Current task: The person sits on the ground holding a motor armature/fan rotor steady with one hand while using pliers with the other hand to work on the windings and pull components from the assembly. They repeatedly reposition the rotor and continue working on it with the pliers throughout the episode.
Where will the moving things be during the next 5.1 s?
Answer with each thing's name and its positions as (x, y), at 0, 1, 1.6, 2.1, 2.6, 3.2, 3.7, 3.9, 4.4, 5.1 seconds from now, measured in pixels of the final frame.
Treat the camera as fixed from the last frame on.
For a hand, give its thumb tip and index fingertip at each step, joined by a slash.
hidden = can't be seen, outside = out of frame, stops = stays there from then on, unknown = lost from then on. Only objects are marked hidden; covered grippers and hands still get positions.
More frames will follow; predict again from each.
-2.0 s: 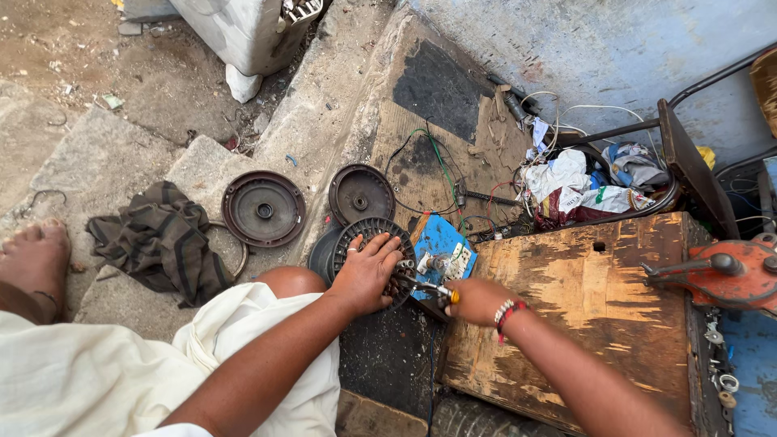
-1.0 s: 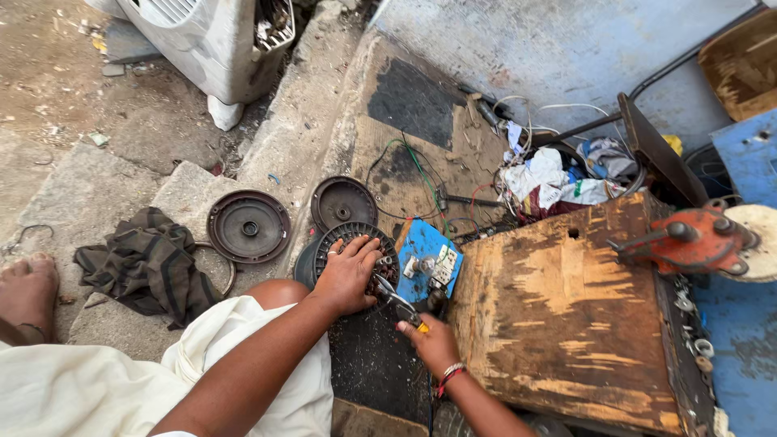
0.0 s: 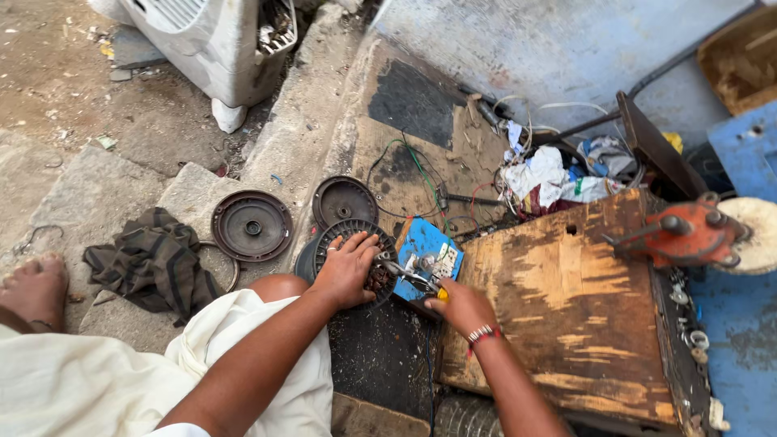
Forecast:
yellow and red handled cutting pliers: (419, 282) (403, 324) (403, 317) (397, 308) (390, 318) (390, 304) (397, 307) (393, 308) (386, 308) (391, 320)
left hand: (375, 298)/(384, 244) (361, 302)/(373, 234) (362, 301)/(374, 236) (360, 299)/(370, 239) (359, 296)/(365, 241) (361, 295)/(369, 232) (407, 323)/(385, 297) (409, 308)/(394, 312) (402, 302)/(399, 315) (366, 300)/(373, 230)
right hand: (427, 306)/(440, 298) (408, 347)/(416, 333) (404, 332)/(414, 319) (401, 329)/(408, 313) (392, 334)/(404, 324) (393, 325)/(403, 317) (396, 327)/(404, 317) (393, 332)/(401, 319) (390, 348)/(391, 311) (395, 351)/(400, 350)

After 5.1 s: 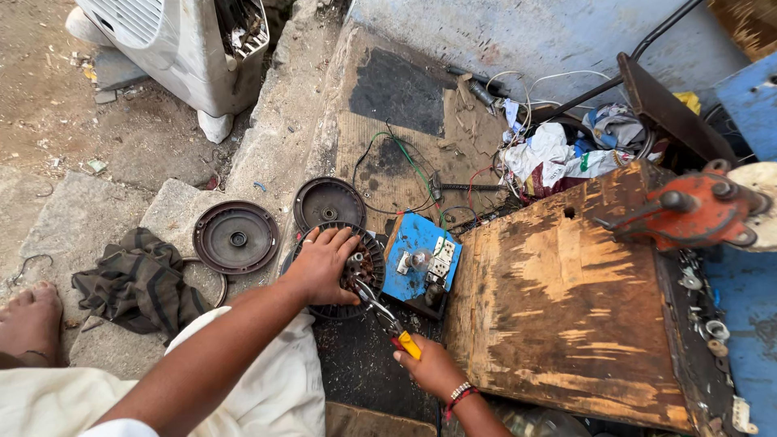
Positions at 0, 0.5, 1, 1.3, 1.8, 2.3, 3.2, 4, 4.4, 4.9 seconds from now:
yellow and red handled cutting pliers: (388, 322) (405, 311) (403, 287) (412, 310) (391, 329) (404, 289) (395, 318) (397, 311) (402, 316) (407, 307)
right hand: (395, 355)/(401, 353) (426, 338)/(440, 331) (430, 305)/(438, 287) (426, 335)/(436, 314) (390, 349)/(396, 345) (424, 307)/(439, 293) (385, 336)/(402, 345) (395, 329)/(410, 336) (397, 333)/(430, 347) (403, 325)/(432, 323)

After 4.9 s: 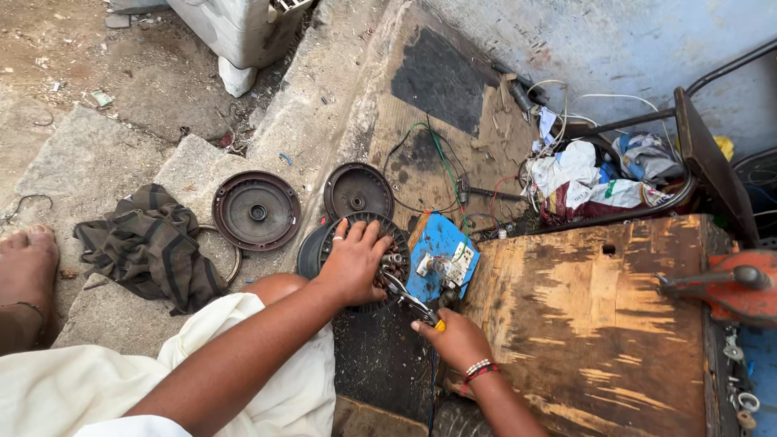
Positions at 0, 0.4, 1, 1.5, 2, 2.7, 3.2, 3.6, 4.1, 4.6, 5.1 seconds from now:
yellow and red handled cutting pliers: (418, 307) (427, 292) (417, 271) (427, 299) (412, 306) (403, 307) (413, 298) (424, 276) (431, 287) (407, 309) (407, 304)
right hand: (412, 325)/(440, 326) (432, 316)/(462, 306) (439, 286)/(457, 271) (450, 330)/(456, 304) (417, 326)/(432, 326) (408, 330)/(422, 335) (416, 316)/(436, 320) (439, 293)/(458, 278) (445, 308)/(465, 293) (409, 334)/(424, 341) (414, 327)/(430, 331)

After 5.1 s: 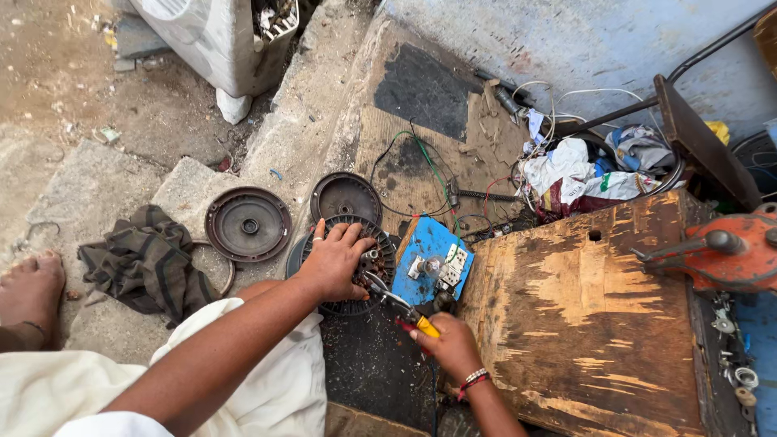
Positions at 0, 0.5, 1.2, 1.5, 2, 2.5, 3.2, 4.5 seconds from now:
yellow and red handled cutting pliers: (404, 310) (406, 306) (413, 307) (418, 304) (424, 280) (413, 304) (419, 296) (401, 321)
left hand: (366, 302)/(375, 237) (369, 302)/(377, 238) (371, 302)/(374, 238) (372, 303)/(373, 239) (383, 300)/(380, 233) (371, 313)/(379, 238) (367, 307)/(374, 241) (364, 310)/(379, 242)
right hand: (412, 332)/(429, 336) (414, 330)/(433, 334) (419, 329)/(436, 331) (426, 325)/(448, 319) (440, 301)/(462, 285) (419, 328)/(443, 310) (435, 319)/(449, 307) (398, 339)/(419, 344)

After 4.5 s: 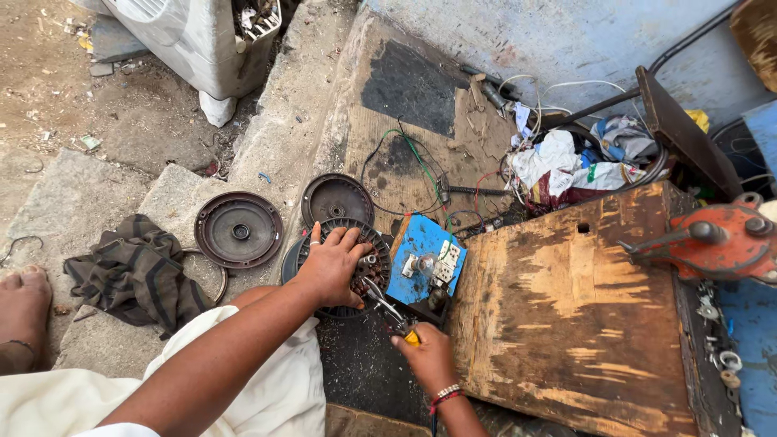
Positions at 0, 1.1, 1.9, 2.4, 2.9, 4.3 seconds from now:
yellow and red handled cutting pliers: (396, 319) (418, 292) (416, 328) (406, 324) (405, 311) (401, 312)
right hand: (394, 338)/(414, 341) (421, 311)/(443, 297) (416, 353)/(420, 346) (407, 345)/(406, 334) (414, 336)/(419, 316) (401, 329)/(410, 317)

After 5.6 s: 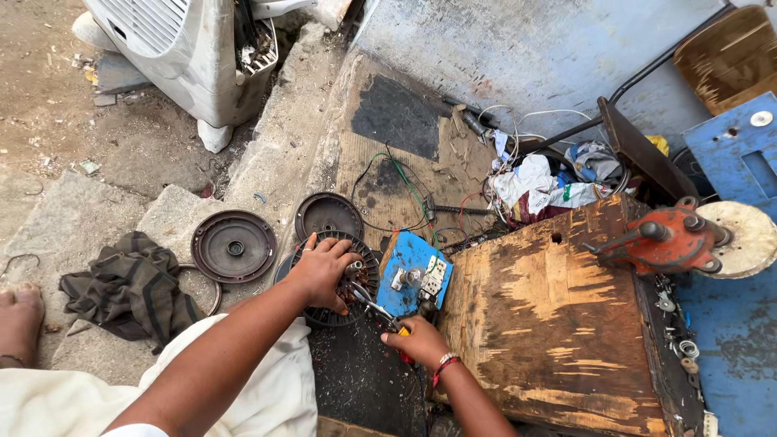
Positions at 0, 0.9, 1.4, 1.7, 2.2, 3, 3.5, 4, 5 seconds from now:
yellow and red handled cutting pliers: (387, 319) (396, 322) (394, 323) (395, 319) (399, 317) (389, 275) (405, 317) (394, 325) (393, 276)
right hand: (378, 336)/(395, 325) (406, 355)/(401, 324) (409, 353)/(405, 352) (412, 351)/(414, 351) (414, 344)/(423, 347) (411, 286)/(421, 256) (414, 338)/(435, 336) (396, 345)/(401, 348) (413, 282)/(421, 265)

